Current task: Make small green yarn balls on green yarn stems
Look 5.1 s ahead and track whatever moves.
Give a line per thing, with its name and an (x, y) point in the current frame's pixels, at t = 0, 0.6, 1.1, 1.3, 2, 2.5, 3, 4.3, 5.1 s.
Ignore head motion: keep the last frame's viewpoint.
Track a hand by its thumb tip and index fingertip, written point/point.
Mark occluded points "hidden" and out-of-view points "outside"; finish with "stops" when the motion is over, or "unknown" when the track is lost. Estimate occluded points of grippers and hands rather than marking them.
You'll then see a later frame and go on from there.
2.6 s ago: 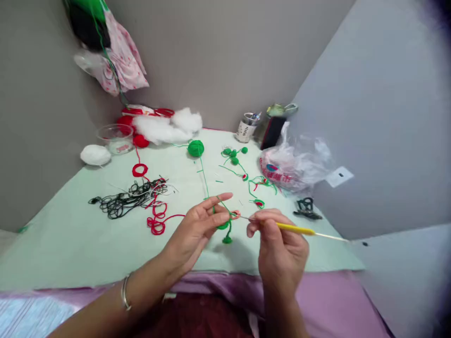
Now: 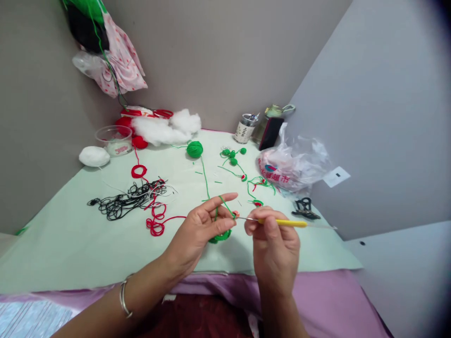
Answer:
yellow crochet hook: (288, 223) (245, 204) (220, 224) (222, 224) (225, 228) (223, 207) (229, 191) (225, 195) (231, 213)
green crocheted piece with stem and ball: (222, 234) (212, 211) (201, 215) (203, 215) (203, 219) (207, 209) (207, 210) hidden (198, 201)
orange thread snips: hidden (221, 220) (226, 207) (233, 194) (224, 196) (221, 185) (221, 185) (221, 185) (217, 185)
left hand: (237, 220)/(235, 194) (222, 192)/(227, 181) (212, 197)/(224, 177) (213, 197)/(223, 179) (215, 202)/(224, 183) (214, 192)/(216, 177) (218, 196)/(213, 195) (216, 211)/(219, 215) (207, 186)/(207, 191)
right hand: (268, 216)/(254, 216) (231, 205)/(226, 191) (239, 207)/(229, 206) (241, 200)/(235, 195) (230, 199)/(230, 195) (218, 204)/(217, 210) (217, 196)/(221, 200) (216, 198)/(221, 209) (223, 187)/(219, 187)

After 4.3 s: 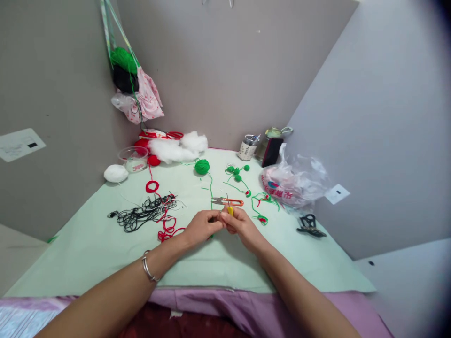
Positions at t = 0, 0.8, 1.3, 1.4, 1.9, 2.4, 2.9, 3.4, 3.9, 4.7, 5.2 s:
yellow crochet hook: (230, 210) (237, 228) stops
green crocheted piece with stem and ball: hidden (206, 216) (205, 210) (204, 211) (206, 215) (194, 201) (194, 201) (173, 190) (179, 192) (180, 194) (191, 201)
orange thread snips: (228, 201) (223, 201) (222, 195) (220, 197) (218, 203) (244, 194) stops
left hand: (223, 225)/(225, 229) (214, 201)/(214, 206) (209, 196)/(209, 198) (209, 197)/(210, 198) (216, 203)/(215, 206) (195, 187)/(196, 186) (197, 187)/(197, 187) (171, 174)/(170, 173) (179, 177)/(179, 177) (180, 178)/(181, 178) (193, 186)/(194, 186)
right hand: (222, 212)/(227, 224) (229, 203)/(225, 202) (226, 196)/(220, 196) (223, 199)/(217, 200) (220, 200)/(217, 209) (224, 215)/(218, 212) (215, 211)/(212, 213) (227, 200)/(223, 199) (204, 193)/(204, 190) (204, 201)/(202, 204) (225, 215)/(220, 219)

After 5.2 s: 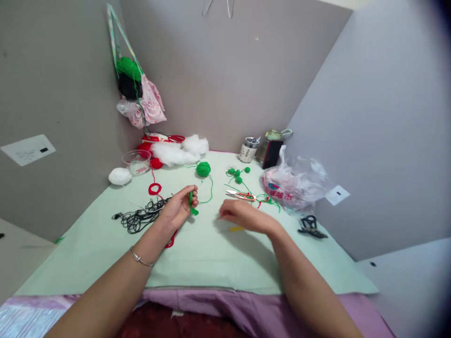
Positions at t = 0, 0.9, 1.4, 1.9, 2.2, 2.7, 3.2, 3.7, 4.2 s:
green crocheted piece with stem and ball: (192, 203) (210, 210) (212, 207) (210, 215) (209, 214) (218, 199) (221, 199) (223, 196) (236, 188)
left hand: (195, 187)/(196, 188) (212, 197)/(215, 199) (211, 199)/(209, 195) (213, 202)/(211, 199) (215, 201)/(213, 201) (219, 207)/(217, 203) (222, 210)/(217, 215) (221, 208)/(219, 209) (219, 206)/(217, 205)
right hand: (226, 217)/(222, 220) (212, 209)/(211, 200) (218, 208)/(213, 208) (213, 210)/(213, 217) (212, 209)/(214, 218) (219, 198)/(218, 198) (223, 193)/(223, 199) (229, 189)/(229, 193) (239, 182)/(240, 186)

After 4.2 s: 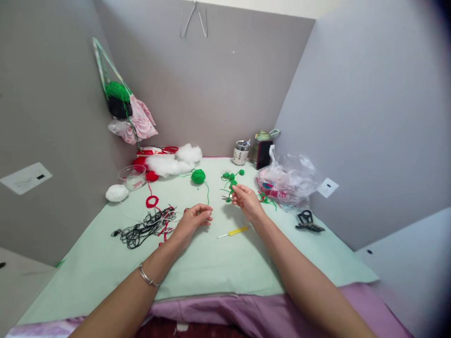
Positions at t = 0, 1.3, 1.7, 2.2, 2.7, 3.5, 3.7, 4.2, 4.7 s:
green crocheted piece with stem and ball: (231, 192) (206, 187) stops
orange thread snips: (227, 198) (227, 198) (227, 198) (229, 195) (220, 192) (196, 169) (206, 163) (200, 169) (191, 177)
large green yarn ball: (198, 177) (198, 177) (198, 177) (198, 177) (198, 177) (195, 179) (207, 169) stops
cut length of green yarn: hidden hidden hidden hidden hidden hidden (181, 173) (174, 176) (152, 187)
left hand: (213, 212)/(213, 211) (172, 190)/(174, 183) (193, 201)/(200, 201) (151, 192)/(159, 186) (118, 184)/(126, 176) (138, 176)/(149, 173) (174, 190)/(177, 186) (159, 182)/(160, 182) (174, 189)/(178, 193)
right hand: (231, 186)/(233, 190) (205, 217)/(204, 226) (225, 196)/(222, 194) (234, 197)/(231, 199) (219, 192)/(219, 192) (195, 176)/(197, 167) (207, 167)/(208, 165) (187, 175)/(186, 177) (183, 186)/(186, 188)

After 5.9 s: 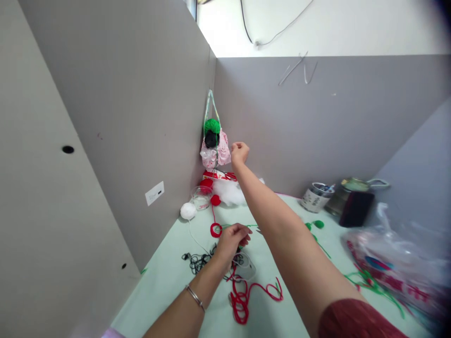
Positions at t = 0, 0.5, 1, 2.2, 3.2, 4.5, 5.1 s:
cut length of green yarn: hidden hidden hidden (362, 307) (351, 304) (356, 307) (358, 303)
left hand: (250, 228)/(251, 233) (287, 254)/(285, 257) (315, 269)/(309, 271) (298, 270)/(304, 276) (292, 271)/(300, 271) (295, 273)/(306, 264) (295, 270)/(304, 263)
right hand: (234, 145)/(230, 144) (314, 237)/(311, 238) (314, 264)/(314, 265) (308, 268)/(303, 273) (300, 267)/(294, 270) (300, 269)/(300, 276) (304, 268)/(304, 277)

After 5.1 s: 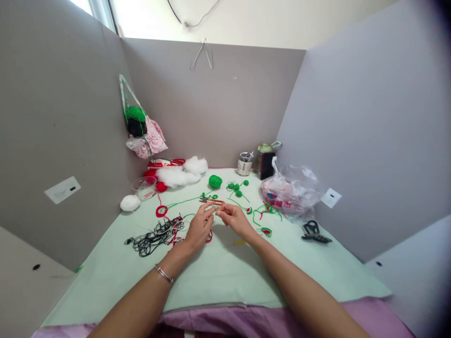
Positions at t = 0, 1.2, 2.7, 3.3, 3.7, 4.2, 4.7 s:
green crocheted piece with red center: (266, 231) (266, 231) (266, 231) (266, 231) (266, 231) (266, 230) (225, 218)
cut length of green yarn: (215, 210) (213, 211) (224, 214) (235, 210) (300, 198) (274, 239) (233, 228)
left hand: (213, 215)/(221, 209) (212, 213)/(211, 214) (219, 214)/(220, 211) (225, 225)/(225, 229) (220, 217)/(223, 222) (225, 222)/(226, 227) (222, 216)/(224, 216)
right hand: (217, 211)/(220, 217) (219, 213)/(219, 216) (227, 203)/(228, 205) (247, 190)/(249, 193) (296, 182)/(298, 186) (269, 229)/(269, 231) (230, 216)/(230, 219)

